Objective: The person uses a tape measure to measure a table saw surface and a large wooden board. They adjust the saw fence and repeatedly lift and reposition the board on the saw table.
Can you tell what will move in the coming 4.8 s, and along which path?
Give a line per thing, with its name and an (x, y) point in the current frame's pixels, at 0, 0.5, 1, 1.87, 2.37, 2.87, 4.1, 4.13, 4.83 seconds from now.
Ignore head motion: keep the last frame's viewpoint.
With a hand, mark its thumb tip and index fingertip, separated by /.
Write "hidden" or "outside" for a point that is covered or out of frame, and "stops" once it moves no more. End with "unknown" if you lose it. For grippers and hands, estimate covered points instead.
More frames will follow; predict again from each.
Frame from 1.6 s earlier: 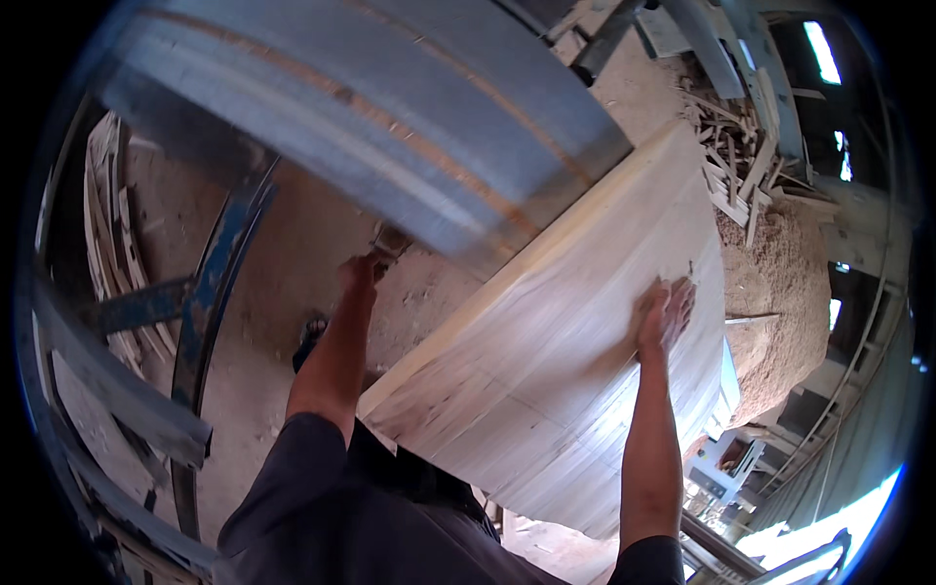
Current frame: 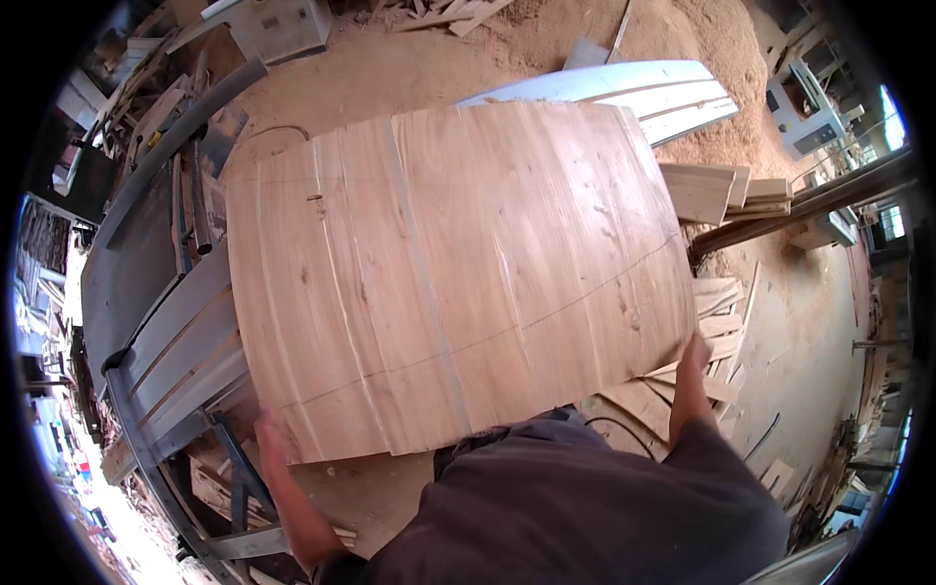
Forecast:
large glued wooden board: (461, 271) (439, 271) (426, 302) (395, 275) (370, 282) (339, 289) (264, 234) (262, 235) (267, 256)
left hand: (263, 406)/(279, 405) (288, 428)/(306, 433) (313, 472)/(339, 483) (446, 540)/(443, 517) (528, 506)/(517, 487) (505, 487)/(497, 466) (428, 424)/(424, 408) (425, 425)/(422, 408) (403, 420)/(398, 400)
right hand: (694, 328)/(690, 337) (697, 326)/(681, 324) (716, 285)/(704, 287) (570, 193)/(575, 193) (501, 144)/(507, 127) (433, 128)/(446, 116) (298, 101)/(302, 101) (298, 102)/(302, 102) (314, 127)/(324, 111)

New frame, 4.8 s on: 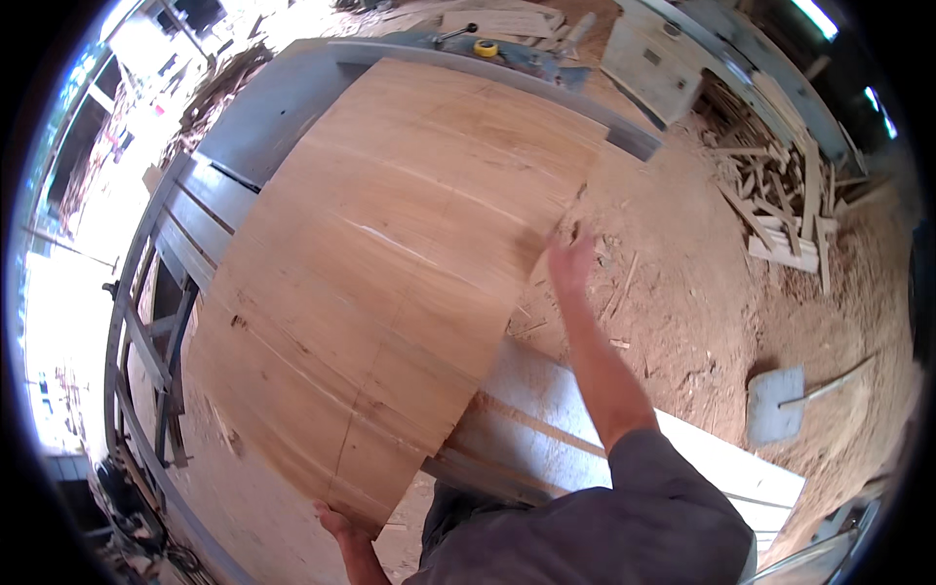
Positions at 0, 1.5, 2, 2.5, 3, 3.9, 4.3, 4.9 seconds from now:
large glued wooden board: (388, 263) (391, 245) (406, 251) (360, 294) (355, 360) (415, 338) (440, 316) (430, 297)
left hand: (315, 499)/(332, 480) (328, 500)/(341, 482) (328, 511)/(342, 496) (356, 500)/(364, 492) (382, 535)/(391, 528) (432, 449)/(408, 430) (464, 426)/(434, 402) (473, 436)/(445, 404)
right hand: (545, 237)/(571, 229) (523, 269)/(559, 237) (507, 257)/(557, 231) (534, 273)/(571, 252) (540, 378)/(564, 345) (657, 389)/(662, 367) (695, 443)/(692, 436) (693, 436)/(687, 432)

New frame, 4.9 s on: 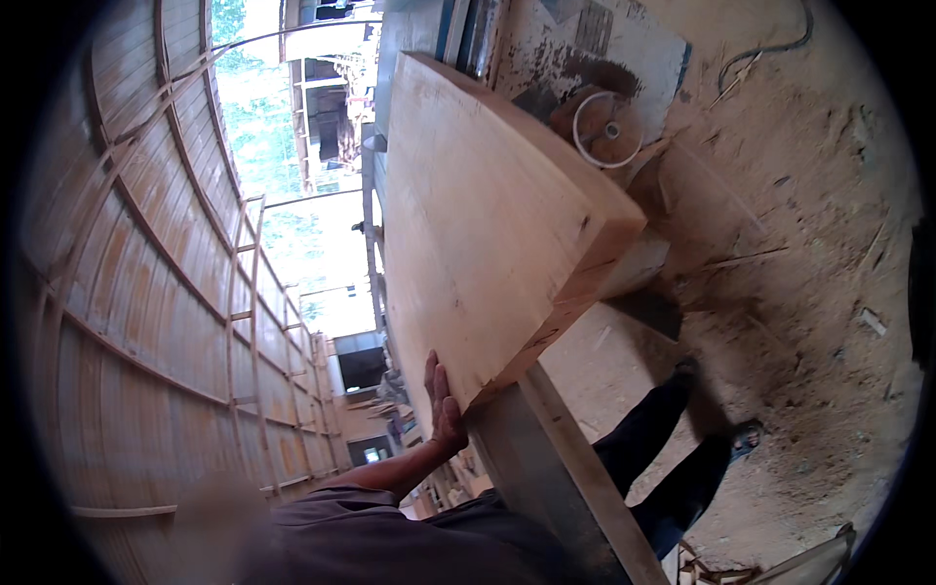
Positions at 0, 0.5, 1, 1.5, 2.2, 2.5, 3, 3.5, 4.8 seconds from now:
large glued wooden board: (461, 249) (450, 250) (460, 241) (448, 274) (431, 341) (442, 353) (449, 348) (452, 405) (470, 318)
left hand: (452, 401)/(441, 362) (447, 398)/(439, 361) (455, 398)/(443, 362) (477, 391)/(465, 363) (476, 439)/(469, 415) (463, 410)/(451, 409) (442, 402)/(457, 390) (434, 414)/(447, 403) (412, 315)/(424, 305)
right hand: outside outside outside (806, 429)/(837, 361) (664, 470)/(708, 445) (632, 536)/(666, 526) (653, 497)/(705, 509) outside outside/(557, 583)

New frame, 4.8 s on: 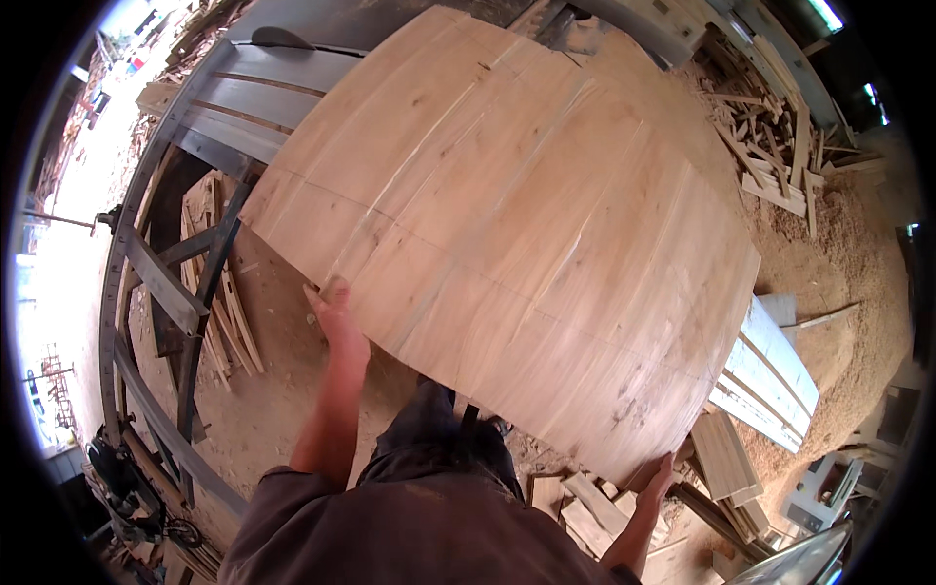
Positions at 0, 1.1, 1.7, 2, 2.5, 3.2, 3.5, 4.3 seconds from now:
large glued wooden board: (512, 234) (533, 201) (553, 232) (584, 314) (565, 364) (579, 397) (607, 382) (598, 321)
left hand: (340, 279)/(318, 280) (349, 203)/(317, 185) (463, 323)/(430, 296) (493, 462)/(492, 432) (454, 466)/(450, 442) (515, 474)/(529, 458) (560, 451)/(567, 433) (524, 479)/(511, 464)
right hand: (671, 452)/(661, 449) (601, 473)/(588, 458) (660, 401)/(647, 384) (611, 426)/(597, 419) (515, 477)/(549, 460) (536, 519)/(537, 513) (565, 505)/(567, 493) (704, 397)/(717, 385)

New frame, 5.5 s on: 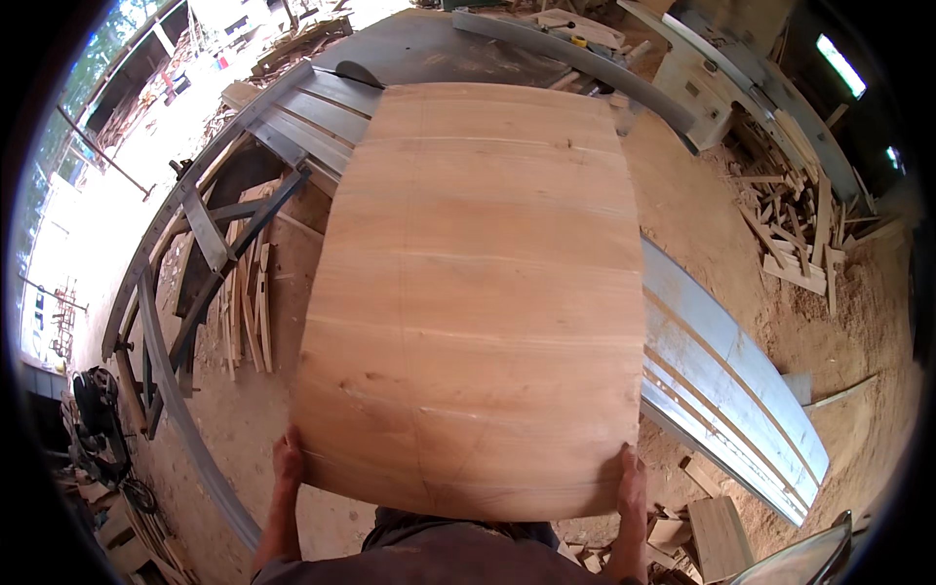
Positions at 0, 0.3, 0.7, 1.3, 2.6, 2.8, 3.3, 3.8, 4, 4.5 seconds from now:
large glued wooden board: (480, 285) (503, 298) (497, 254) (469, 215) (527, 213) (532, 190) (523, 144) (525, 135) (524, 132) (544, 132)
left hand: (288, 426)/(299, 436) (288, 443)/(299, 450) (267, 373)/(276, 392) (289, 253)/(281, 257) (456, 447)/(467, 436) (454, 450)/(465, 437) (418, 385)/(430, 387) (408, 366)/(418, 373) (409, 366)/(419, 370) (414, 354)/(422, 354)
right hand: (634, 448)/(618, 452) (639, 464)/(625, 470) (600, 483)/(588, 488) (577, 425)/(570, 422) (661, 234)/(658, 231) (645, 214)/(643, 212) (622, 171)/(622, 175) (617, 181)/(618, 191) (612, 177)/(614, 187) (605, 176)/(609, 187)

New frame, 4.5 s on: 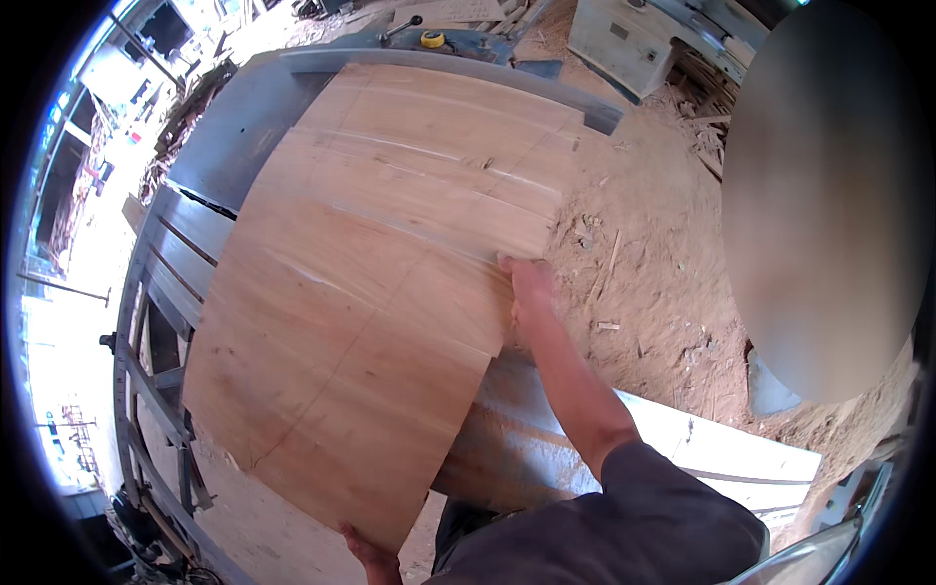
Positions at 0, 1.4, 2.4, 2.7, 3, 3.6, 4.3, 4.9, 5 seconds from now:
large glued wooden board: (373, 278) (458, 280) stops
narrow wooden offcut plank: hidden hidden (656, 549) (656, 549) (656, 549) (658, 543) (688, 579) outside (752, 564)
left hand: (337, 524)/(351, 502) (486, 502)/(472, 478) (543, 572)/(540, 544) (599, 577)/(600, 548) (748, 524)/(765, 507) (753, 528)/(765, 510) (756, 522)/(766, 508) (692, 510)/(704, 490) (625, 480)/(621, 464)
right hand: (503, 257)/(516, 259) (674, 539)/(683, 537) outside outside (592, 579)/(590, 575) (625, 535)/(634, 539) outside/(645, 580) outside outside

